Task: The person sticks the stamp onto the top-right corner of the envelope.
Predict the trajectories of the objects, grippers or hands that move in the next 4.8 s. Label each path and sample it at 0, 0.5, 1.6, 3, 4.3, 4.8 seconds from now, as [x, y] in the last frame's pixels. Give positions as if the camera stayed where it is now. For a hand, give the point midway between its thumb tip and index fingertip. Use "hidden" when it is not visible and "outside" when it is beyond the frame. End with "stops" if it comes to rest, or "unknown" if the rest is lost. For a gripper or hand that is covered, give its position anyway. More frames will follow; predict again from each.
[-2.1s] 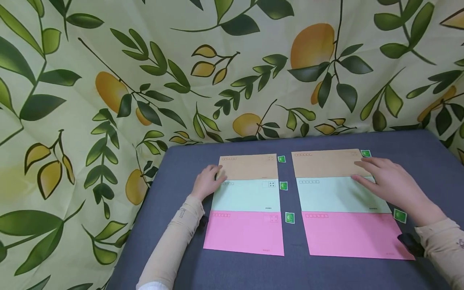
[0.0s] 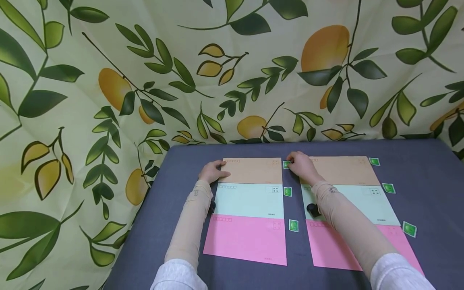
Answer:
green postage stamp: [286, 165] [284, 161] [269, 162] stops
left hand: [229, 168] [229, 167] [229, 168] [253, 165] [312, 170] [312, 170]
right hand: [291, 163] [289, 158] [274, 160] [298, 154] [393, 163] [386, 163]

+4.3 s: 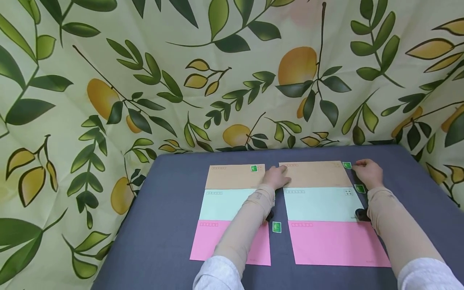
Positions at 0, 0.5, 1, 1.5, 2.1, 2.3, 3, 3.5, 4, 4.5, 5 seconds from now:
green postage stamp: [347, 165] [347, 165] [345, 162] [332, 162] stops
left hand: [292, 173] [292, 174] [293, 174] [293, 174] [293, 175] [293, 174] [293, 177] [286, 177] [261, 183] [236, 196] [217, 207]
right hand: [362, 165] [357, 166] [354, 163] [341, 162] [340, 165] [341, 166] [337, 168] [332, 162] [305, 165] [282, 177] [274, 189]

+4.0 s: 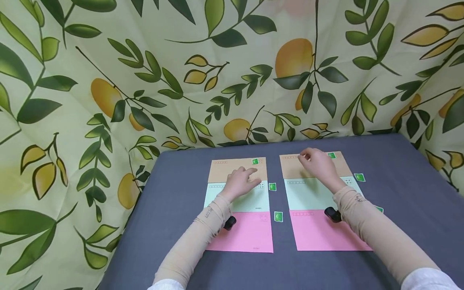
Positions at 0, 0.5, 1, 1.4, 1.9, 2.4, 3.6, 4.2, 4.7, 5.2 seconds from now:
green postage stamp: [273, 187] [273, 187] [273, 187] [272, 186] [272, 186] [272, 186] [256, 184] stops
left hand: [261, 175] [237, 189] [219, 200] [215, 202] stops
right hand: [304, 157] [282, 168] [275, 181] [274, 183] [275, 185] [276, 185] [260, 183] [259, 184] [258, 185] [259, 188]

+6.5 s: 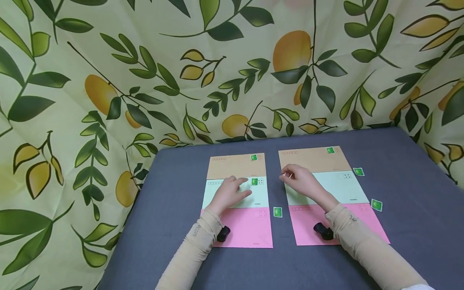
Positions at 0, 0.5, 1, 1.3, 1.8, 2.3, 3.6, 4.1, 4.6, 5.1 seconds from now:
green postage stamp: [358, 172] [358, 172] [358, 172] [358, 172] [358, 172] [361, 172] [339, 175] [339, 176] [339, 176] hidden
left hand: [252, 187] [286, 190] [302, 195] [300, 192] [299, 193] [299, 193] [299, 193] [298, 192] [299, 197] [285, 198]
right hand: [284, 177] [313, 174] [356, 171] [369, 170] [368, 174] [374, 173] [350, 176] [349, 177] [348, 175] [338, 174]

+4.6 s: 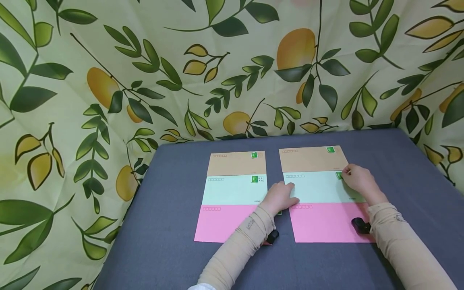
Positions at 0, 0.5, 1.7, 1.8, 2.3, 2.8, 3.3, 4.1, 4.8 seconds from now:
green postage stamp: [279, 213] [279, 213] [279, 213] [279, 213] [278, 210] [278, 210] [277, 211] [255, 211] [255, 210]
left hand: [300, 195] [285, 196] [226, 222] [225, 222] [216, 224] [207, 225] stops
right hand: [349, 175] [339, 173] [281, 204] [281, 205] [281, 208] [282, 211] [281, 211] [258, 210] [258, 213]

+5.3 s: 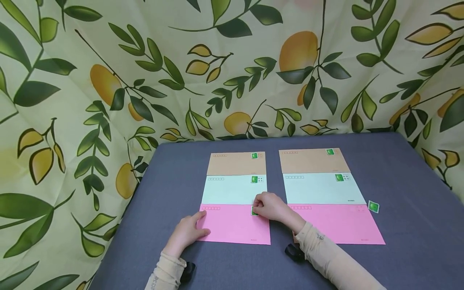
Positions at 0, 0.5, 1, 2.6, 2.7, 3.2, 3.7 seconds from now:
green postage stamp: [373, 207] [373, 207] [373, 207] hidden [376, 206] [357, 206] [356, 209]
left hand: [208, 224] [224, 218] [264, 213] [302, 229] stops
right hand: [256, 212] [271, 205] [317, 195] unknown

